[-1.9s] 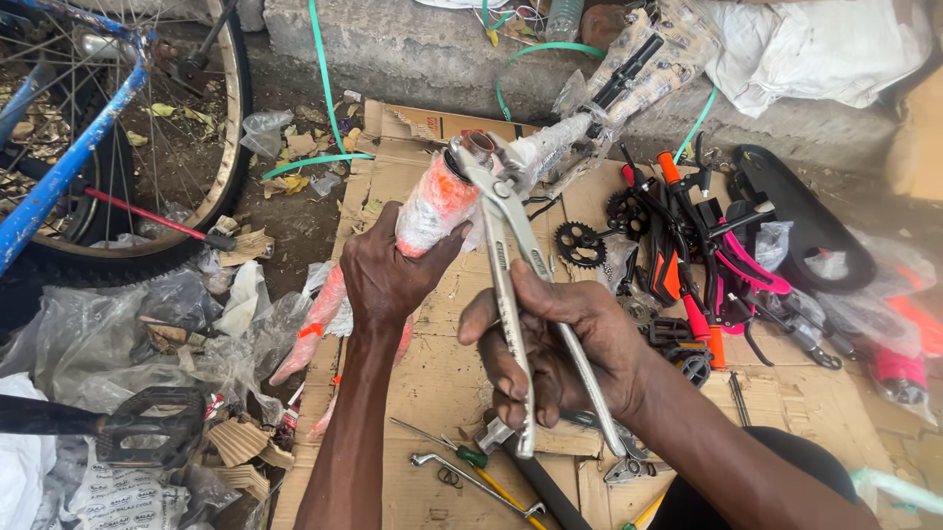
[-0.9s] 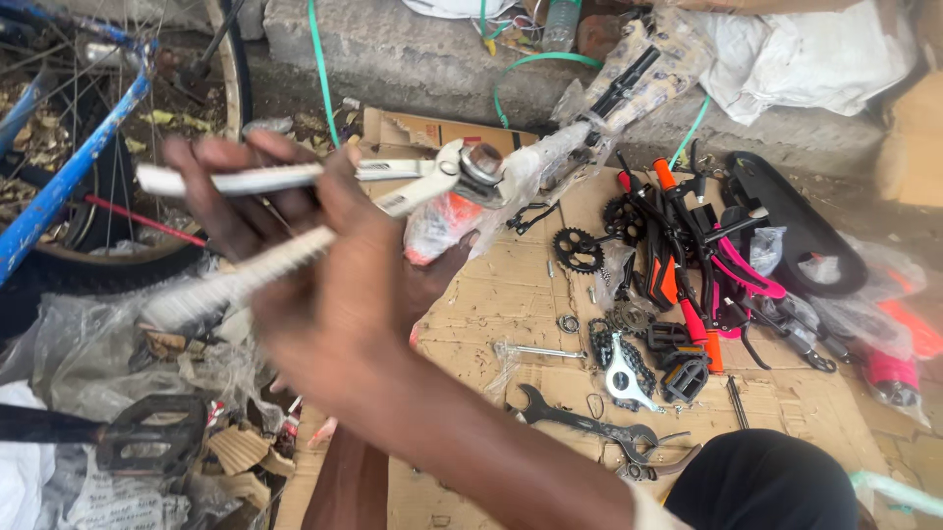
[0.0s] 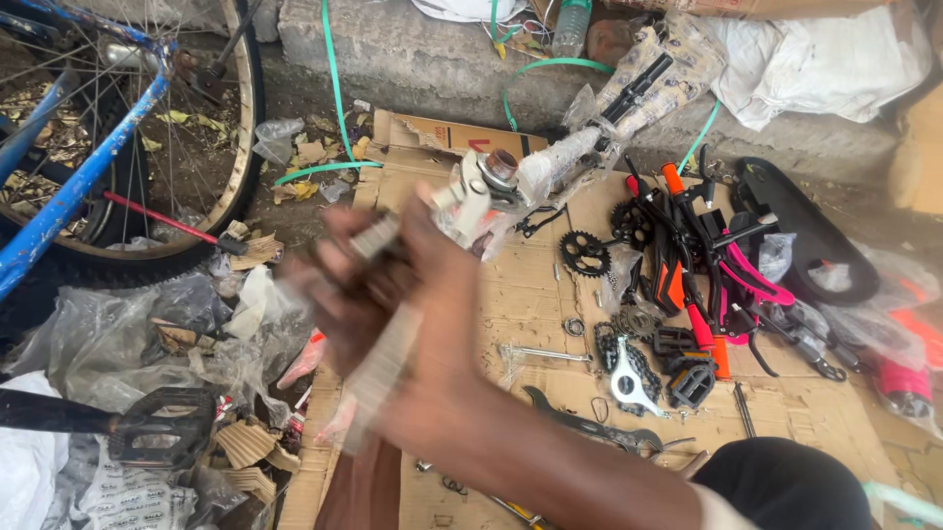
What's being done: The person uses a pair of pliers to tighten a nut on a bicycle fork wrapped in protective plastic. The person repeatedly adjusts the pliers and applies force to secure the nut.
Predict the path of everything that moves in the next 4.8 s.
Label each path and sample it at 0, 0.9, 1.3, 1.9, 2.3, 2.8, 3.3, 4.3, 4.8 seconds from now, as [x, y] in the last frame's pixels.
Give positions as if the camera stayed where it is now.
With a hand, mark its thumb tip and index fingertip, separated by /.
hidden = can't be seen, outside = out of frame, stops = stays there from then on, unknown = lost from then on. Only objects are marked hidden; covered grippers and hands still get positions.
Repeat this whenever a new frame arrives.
silver slip-joint pliers: [420, 258] [524, 269] [521, 255] [413, 269] [558, 257] [560, 271] [539, 264] [606, 240] [499, 321]
plastic-wrapped orange bicycle fork and frame: [457, 218] [450, 214] [446, 215] [457, 210] [443, 211] [447, 215] [448, 215] [507, 167] [505, 173]
metal headset nut: [498, 172] [490, 166] [486, 163] [493, 170] [476, 161] [479, 164] [490, 164] [543, 114] [541, 121]
left hand: [457, 253]/[411, 258] [474, 239]/[429, 240] [473, 235]/[427, 235] [452, 245]/[409, 243] [470, 237]/[423, 238] [472, 237]/[427, 238] [475, 239]/[429, 239] [544, 194]/[486, 185] [550, 200]/[479, 204]
right hand: [427, 216]/[374, 249] [532, 265]/[480, 343] [532, 238]/[523, 335] [422, 185]/[354, 233] [546, 283]/[516, 295] [572, 261]/[511, 279] [555, 243]/[493, 271] [556, 248]/[562, 245] [454, 331]/[469, 329]

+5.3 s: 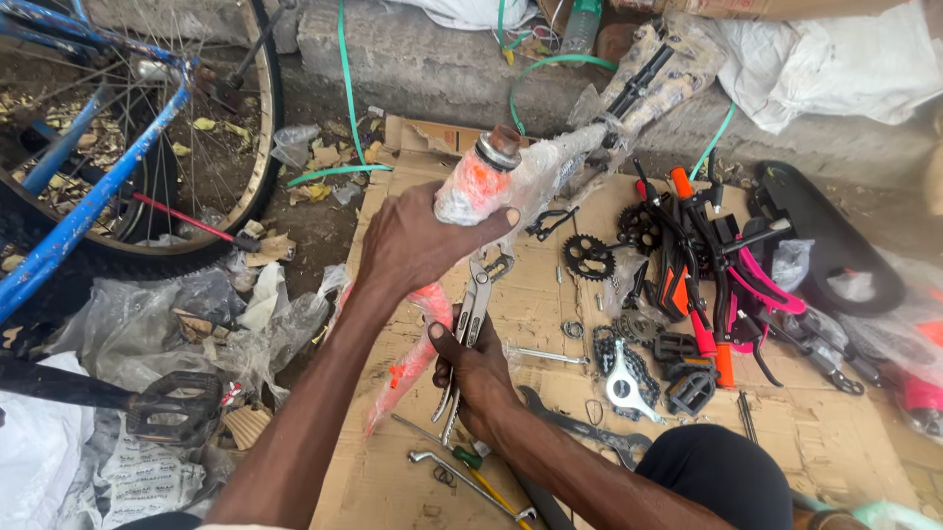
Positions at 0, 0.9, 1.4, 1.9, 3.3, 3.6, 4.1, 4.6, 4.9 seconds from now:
silver slip-joint pliers: [470, 331] [465, 335] [471, 333] [466, 336] [539, 195] [525, 218] [512, 223] [479, 224] [471, 274]
plastic-wrapped orange bicycle fork and frame: [471, 194] [465, 213] [468, 223] [466, 226] [467, 229] [466, 231] [466, 232] [469, 235] [474, 240]
metal headset nut: [500, 150] [496, 167] [501, 170] [497, 168] [502, 164] [503, 170] [501, 169] [502, 172] [507, 188]
left hand: [509, 226]/[463, 222] [502, 248]/[442, 243] [395, 296]/[383, 308] [398, 269]/[431, 274] [400, 260]/[424, 279] [402, 263]/[427, 285] [402, 262]/[426, 284] [402, 267]/[423, 283] [417, 279]/[438, 302]
right hand: [434, 329]/[448, 323] [430, 339]/[446, 325] [436, 343]/[449, 319] [434, 340]/[446, 331] [608, 281]/[539, 276] [612, 298]/[552, 294] [602, 285]/[536, 286] [589, 276]/[521, 283] [484, 240]/[435, 258]

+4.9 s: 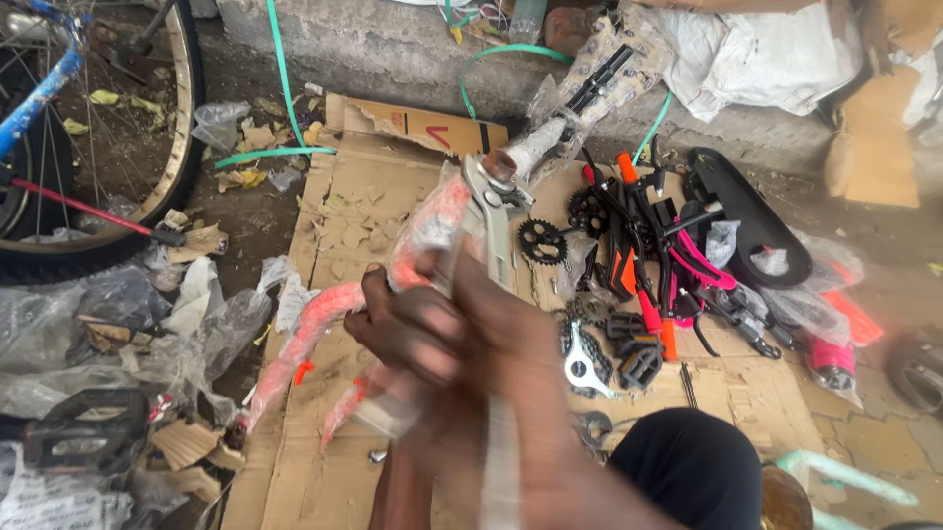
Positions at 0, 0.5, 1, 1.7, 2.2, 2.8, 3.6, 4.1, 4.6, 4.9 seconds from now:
silver slip-joint pliers: [479, 272] [560, 266] [465, 276] [465, 273] [552, 331] [441, 394] stops
metal headset nut: [495, 172] [489, 167] [497, 170] [520, 182] [492, 177] [494, 173] [494, 168] [486, 177] [500, 166] [499, 162]
left hand: [376, 272]/[399, 296] [370, 267]/[399, 294] [381, 270]/[412, 298] [392, 278]/[418, 307] [373, 266]/[407, 294] [373, 268]/[406, 292] [364, 262]/[400, 288] [370, 266]/[403, 295] [369, 261]/[405, 287] [370, 257]/[407, 285]
right hand: [469, 230]/[415, 252] [567, 260]/[537, 308] [473, 257]/[415, 282] [471, 237]/[399, 262] [542, 355]/[520, 381] [508, 310]/[504, 305] [511, 222]/[517, 165] [502, 211]/[468, 158] [482, 243]/[475, 131] [482, 229]/[473, 174]

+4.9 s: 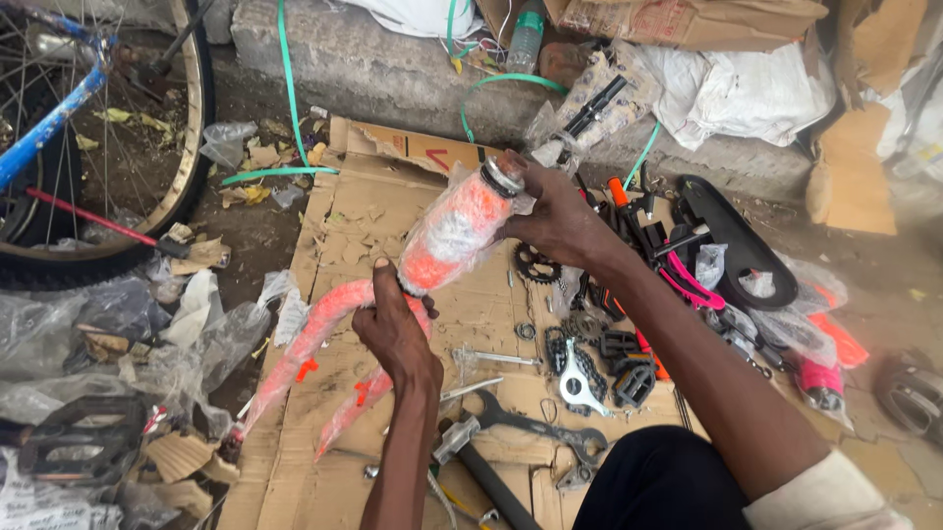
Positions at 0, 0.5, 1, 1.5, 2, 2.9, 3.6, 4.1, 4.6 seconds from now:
plastic-wrapped orange bicycle fork and frame: [454, 233] [461, 204] [458, 205] [450, 217] [463, 206] [479, 219] [477, 228] [468, 216] [471, 213]
metal headset nut: [501, 177] [503, 144] [503, 149] [492, 160] [507, 145] [529, 154] [523, 162] [514, 154] [514, 154]
left hand: [377, 263]/[411, 292] [387, 233]/[417, 267] [448, 248]/[372, 223] [456, 267]/[397, 223] [466, 256]/[422, 221] [482, 269]/[429, 229] [486, 275]/[430, 239] [475, 264]/[425, 229] [466, 271]/[421, 229]
right hand: [484, 239]/[477, 187] [492, 193]/[485, 149] [491, 201]/[485, 149] [488, 213]/[482, 160] [512, 201]/[513, 128] [543, 175]/[544, 129] [533, 179]/[525, 148] [511, 232]/[536, 215] [438, 238]/[483, 193]

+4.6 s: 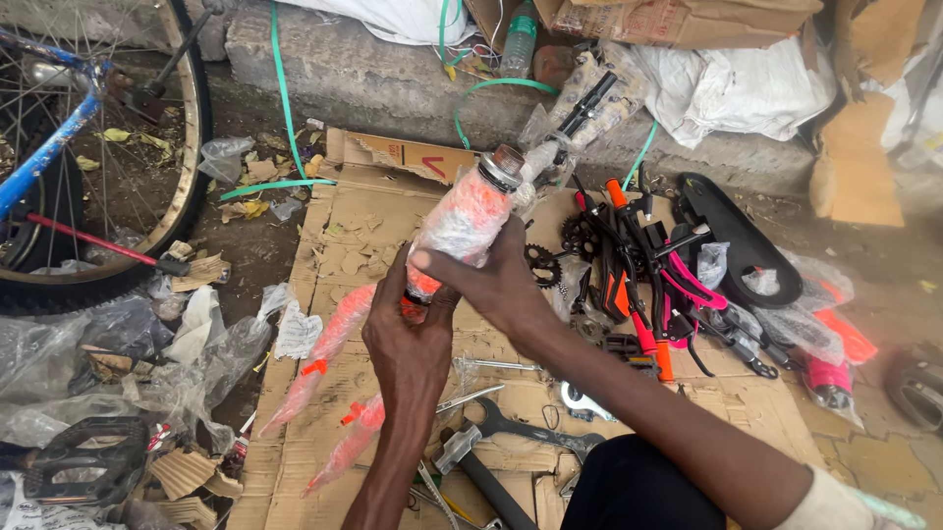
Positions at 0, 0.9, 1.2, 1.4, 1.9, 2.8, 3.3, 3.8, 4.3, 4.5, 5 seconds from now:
plastic-wrapped orange bicycle fork and frame: [460, 230] [475, 228] [487, 205] [492, 186] [488, 158] [495, 162] [502, 165] [502, 161] [505, 162] [504, 157] [496, 162]
metal headset nut: [501, 169] [515, 170] [521, 152] [525, 130] [522, 95] [530, 105] [533, 110] [532, 103] [531, 106] [529, 102] [518, 106]
left hand: [456, 288]/[411, 247] [426, 317]/[392, 276] [473, 278]/[440, 193] [490, 240]/[451, 159] [508, 190]/[461, 155] [513, 196]/[465, 160] [517, 201]/[468, 167] [513, 201]/[466, 160] [513, 204]/[466, 169] [511, 205]/[464, 169] [506, 213]/[459, 168]
right hand: [426, 257]/[473, 207] [438, 252]/[473, 214] [451, 228]/[477, 191] [475, 206]/[484, 185] [416, 311]/[416, 289] [427, 326]/[418, 298] [417, 316]/[415, 287] [435, 322]/[436, 285] [563, 123]/[539, 62] [556, 124]/[511, 81] [524, 125]/[514, 99]

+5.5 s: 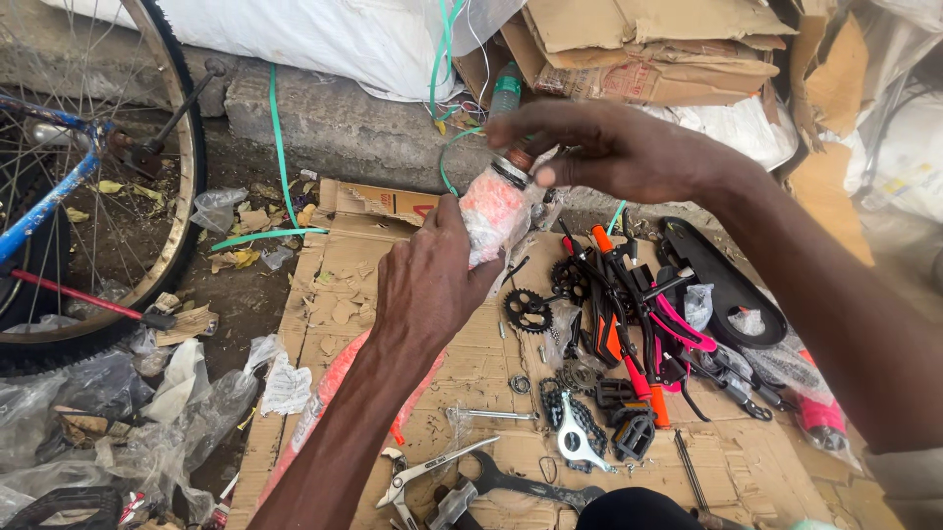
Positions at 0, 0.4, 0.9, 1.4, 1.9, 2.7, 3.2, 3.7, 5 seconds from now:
plastic-wrapped orange bicycle fork and frame: [489, 215] [491, 218] [490, 220] [492, 225] [487, 221] [483, 231] [475, 230] [480, 232] [487, 230]
right hand: [535, 180]/[490, 132] [535, 194]/[491, 149] [539, 190]/[489, 152] [537, 197]/[488, 157] [544, 216]/[554, 187] [395, 443]/[389, 397] [406, 424]/[402, 345] [418, 386]/[420, 342] [372, 356]/[353, 309]

